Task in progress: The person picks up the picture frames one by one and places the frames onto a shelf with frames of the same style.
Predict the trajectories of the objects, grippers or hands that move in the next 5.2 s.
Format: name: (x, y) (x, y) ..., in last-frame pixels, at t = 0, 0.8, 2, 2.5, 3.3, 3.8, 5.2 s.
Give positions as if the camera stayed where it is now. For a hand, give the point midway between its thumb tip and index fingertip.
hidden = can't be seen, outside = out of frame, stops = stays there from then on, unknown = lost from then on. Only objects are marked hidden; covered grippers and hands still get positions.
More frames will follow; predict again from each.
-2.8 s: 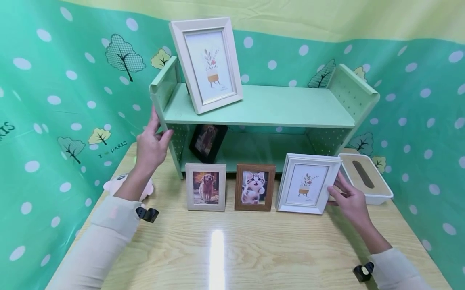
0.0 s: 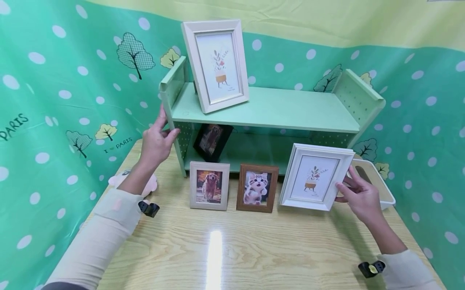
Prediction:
white ridged picture frame with plant print: (315, 177) (319, 170) (328, 150) (333, 139) (342, 117) (349, 100) (328, 73)
right hand: (342, 174) (346, 165) (361, 145) (367, 132) (380, 111) (390, 94) (361, 62)

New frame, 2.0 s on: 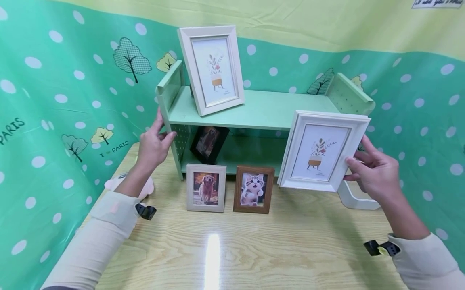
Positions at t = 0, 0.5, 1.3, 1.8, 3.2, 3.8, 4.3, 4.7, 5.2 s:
white ridged picture frame with plant print: (321, 151) (325, 139) (333, 118) (339, 102) (319, 76) (314, 76) (313, 78) stops
right hand: (353, 145) (358, 133) (370, 112) (378, 96) (350, 66) (343, 66) (341, 66) stops

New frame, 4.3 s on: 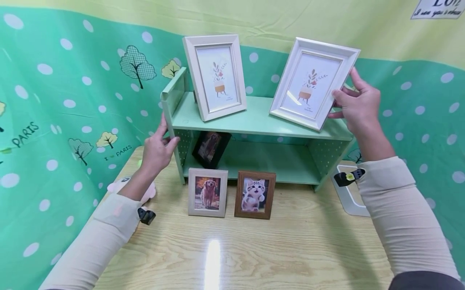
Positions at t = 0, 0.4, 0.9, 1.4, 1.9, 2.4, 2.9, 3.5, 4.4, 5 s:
right hand: (342, 74) (340, 75) (341, 76) (345, 90) (339, 109) (337, 121) (328, 137) (306, 157) (280, 180) (273, 187)

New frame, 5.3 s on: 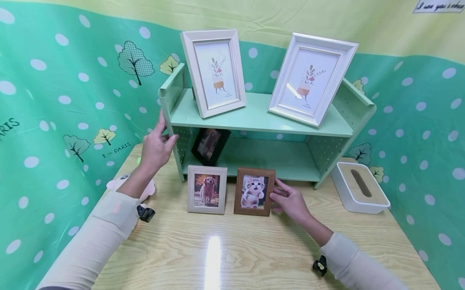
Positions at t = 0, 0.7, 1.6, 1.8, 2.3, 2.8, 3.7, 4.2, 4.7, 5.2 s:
brown frame with kitten photo: (254, 192) (254, 192) (253, 192) (254, 190) (254, 186) (257, 182) (260, 173) (259, 169) (257, 163) (257, 157)
right hand: (271, 186) (270, 188) (269, 188) (270, 186) (271, 182) (275, 177) (278, 171) (277, 166) (275, 161) (274, 157)

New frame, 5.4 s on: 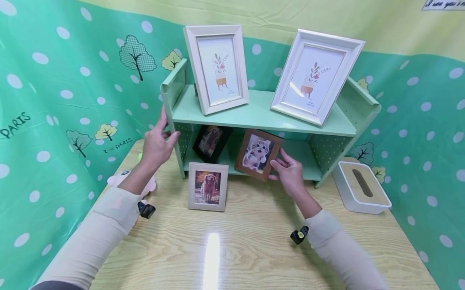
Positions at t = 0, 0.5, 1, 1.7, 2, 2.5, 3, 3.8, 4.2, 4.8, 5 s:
brown frame with kitten photo: (259, 154) (258, 151) (257, 150) (255, 148) stops
right hand: (275, 154) (273, 152) (271, 150) (269, 147) (268, 147) (266, 147) (266, 147) (266, 160) (259, 165) (240, 172) (236, 173)

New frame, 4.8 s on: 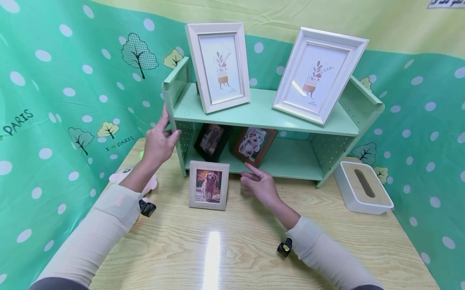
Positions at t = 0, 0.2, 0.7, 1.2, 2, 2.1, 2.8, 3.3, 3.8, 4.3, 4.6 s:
beige frame with dog photo: (209, 185) (209, 185) (209, 185) (209, 186) (209, 186) (209, 186) (216, 183) (226, 180) (237, 181) (246, 180) (251, 179)
right hand: (241, 171) (237, 172) (226, 179) (223, 180) (223, 180) (223, 180) (232, 177) (241, 175) (252, 176) (263, 177) (268, 176)

